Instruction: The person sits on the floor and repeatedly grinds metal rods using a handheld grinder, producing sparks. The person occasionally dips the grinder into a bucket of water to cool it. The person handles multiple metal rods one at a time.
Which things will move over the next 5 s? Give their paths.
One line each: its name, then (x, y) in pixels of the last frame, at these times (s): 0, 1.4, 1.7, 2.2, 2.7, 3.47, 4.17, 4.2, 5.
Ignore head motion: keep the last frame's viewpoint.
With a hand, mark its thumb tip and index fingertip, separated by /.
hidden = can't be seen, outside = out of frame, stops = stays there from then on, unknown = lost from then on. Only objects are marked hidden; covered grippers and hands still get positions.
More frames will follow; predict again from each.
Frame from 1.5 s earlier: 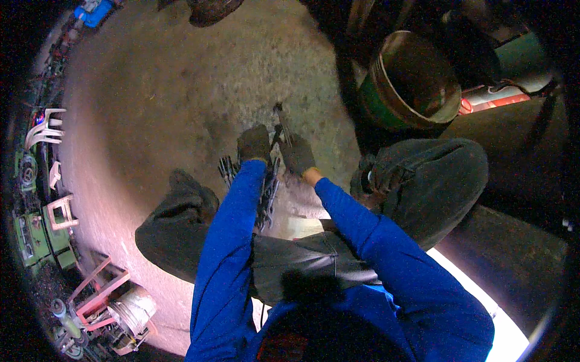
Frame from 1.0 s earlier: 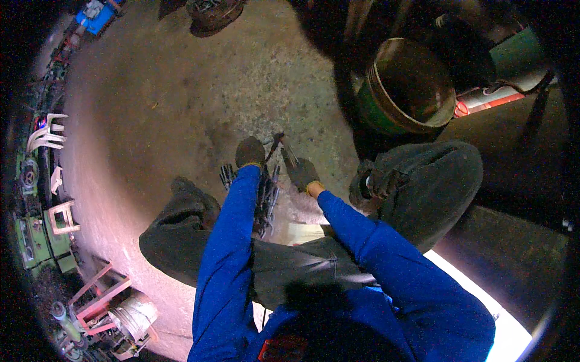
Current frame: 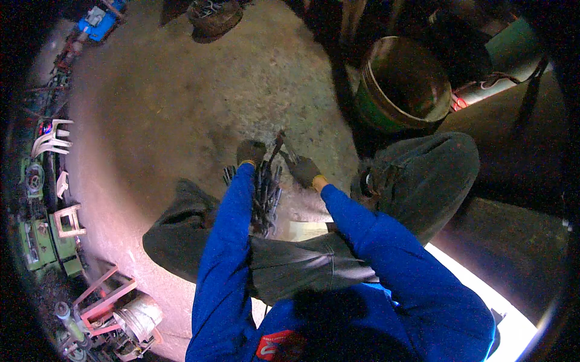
small metal chipping hammer: (289, 148) (293, 159) (288, 158) (294, 162) (300, 158) (299, 161) stops
bent metal rod with dark sleeve: (270, 148) (275, 142) (269, 140) (245, 76) (238, 69) (223, 79) (221, 88) stops
left hand: (264, 153)/(261, 149) (262, 148)/(260, 147) (261, 142)/(258, 139) (221, 95)/(223, 81) (200, 89)/(194, 76) (174, 100)/(164, 87) (175, 104)/(167, 92) (173, 104)/(166, 91) (170, 99)/(162, 87)
right hand: (286, 162)/(294, 160) (298, 173)/(302, 171) (288, 173)/(297, 179) (293, 176)/(299, 182) (299, 173)/(303, 179) (300, 176)/(303, 181) (301, 182)/(308, 184) (300, 182)/(307, 184) (298, 177)/(302, 184)

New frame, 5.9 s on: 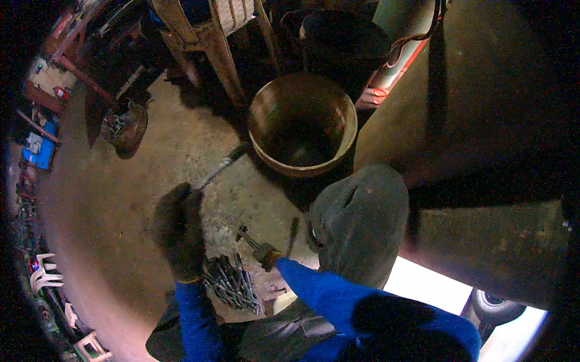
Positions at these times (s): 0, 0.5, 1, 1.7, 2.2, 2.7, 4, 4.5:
bent metal rod with dark sleeve: (216, 171) (269, 170) (271, 173) (265, 181) (264, 190) (261, 192) (260, 196) (256, 199)
left hand: (194, 199)/(187, 192) (257, 192)/(251, 184) (258, 195)/(251, 192) (250, 206)/(244, 202) (251, 212)/(244, 207) (252, 216)/(245, 210) (247, 221)/(241, 215) (239, 226)/(238, 219)

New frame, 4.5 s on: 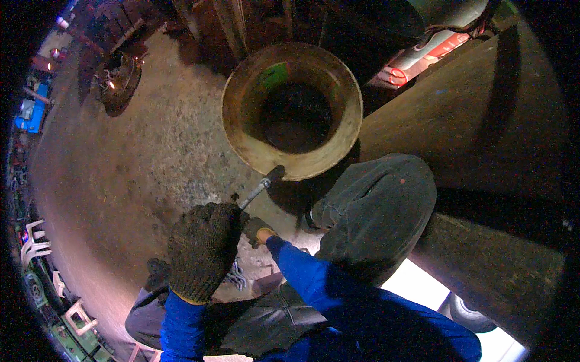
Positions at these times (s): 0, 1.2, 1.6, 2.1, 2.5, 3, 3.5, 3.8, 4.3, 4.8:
small metal chipping hammer: (243, 213) (249, 218) (247, 215) (239, 210) (251, 206) stops
bent metal rod with dark sleeve: (256, 191) (258, 169) (260, 148) (157, 218) (149, 248) (134, 263) (174, 261) (196, 263) hidden hidden
left hand: (236, 223)/(233, 214) (244, 195)/(237, 190) (244, 170)/(236, 166) (146, 238)/(143, 237) (138, 257)/(137, 256) (118, 278)/(117, 269) (159, 265)/(157, 263) (185, 271)/(184, 274) (209, 283)/(204, 280) (233, 265)/(222, 257)
right hand: (240, 227)/(247, 235) (241, 227)/(247, 233) (240, 228)/(246, 232) (239, 229)/(248, 227) (253, 224)/(263, 219) (256, 223)/(267, 218) (257, 224)/(267, 223) (256, 220)/(262, 221) (250, 226)/(257, 228) (252, 217)/(255, 221)

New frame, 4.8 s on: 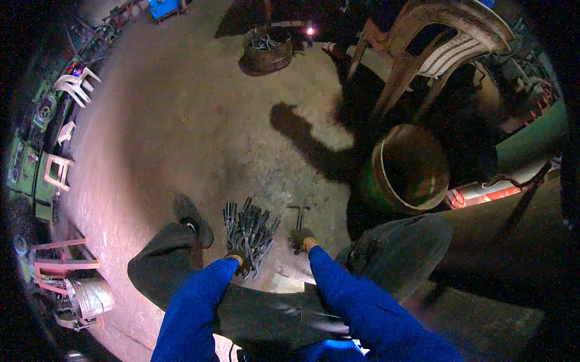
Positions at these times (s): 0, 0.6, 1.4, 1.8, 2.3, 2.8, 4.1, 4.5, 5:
small metal chipping hammer: (299, 219) (304, 217) (304, 219) (308, 224) (307, 226) (305, 225) (308, 214) (304, 206) (303, 191)
bent metal rod with dark sleeve: (310, 34) (310, 34) (310, 34) (246, 156) (245, 154) (277, 173) (275, 184) (277, 184) (279, 187)
left hand: (254, 253)/(250, 240) (265, 241)/(260, 218) (217, 193)/(213, 191) (231, 173)/(226, 171) (235, 168)/(230, 168) (263, 165)/(260, 163) (264, 182)/(265, 180) (270, 186)/(270, 180) (275, 191)/(273, 185)
right hand: (293, 231)/(291, 236) (295, 229)/(294, 235) (295, 234)/(298, 237) (301, 239)/(307, 243) (299, 241)/(309, 244) (297, 235)/(307, 231) (296, 228)/(298, 231) (301, 218)/(303, 218) (295, 207)/(299, 203)

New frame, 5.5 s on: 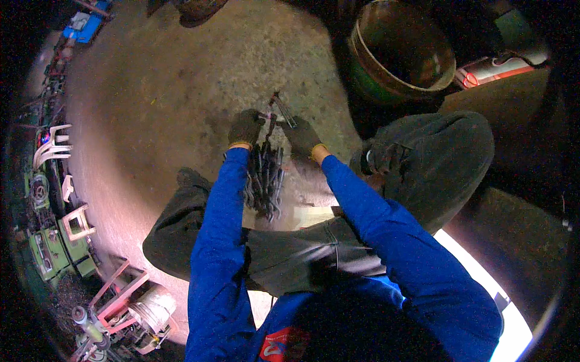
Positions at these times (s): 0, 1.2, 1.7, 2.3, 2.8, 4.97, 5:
left hand: (266, 120)/(262, 115) (268, 118)/(264, 114) (263, 119)/(260, 115) (266, 118)/(259, 117) (252, 119)/(255, 114) (259, 122)/(259, 120) (258, 123)/(258, 121)

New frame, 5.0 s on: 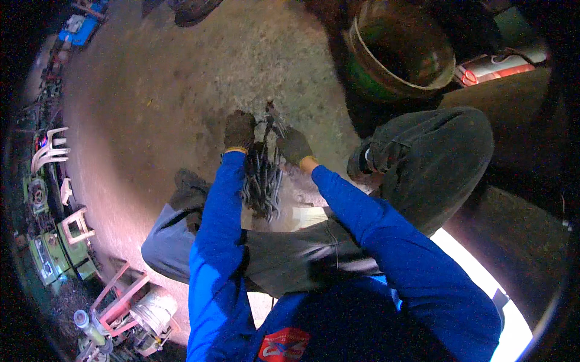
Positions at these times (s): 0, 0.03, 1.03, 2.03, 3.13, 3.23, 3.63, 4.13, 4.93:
small metal chipping hammer: (276, 119) (278, 119) (278, 113) (280, 115) (278, 99) (278, 115) (278, 82) (276, 100) (276, 120)
right hand: (278, 137)/(282, 130) (277, 137)/(280, 132) (277, 132)/(282, 129) (275, 135)/(280, 131) (272, 126)/(275, 121) (272, 135)/(275, 129) (271, 112)/(275, 111) (274, 122)/(277, 119) (275, 136)/(281, 134)

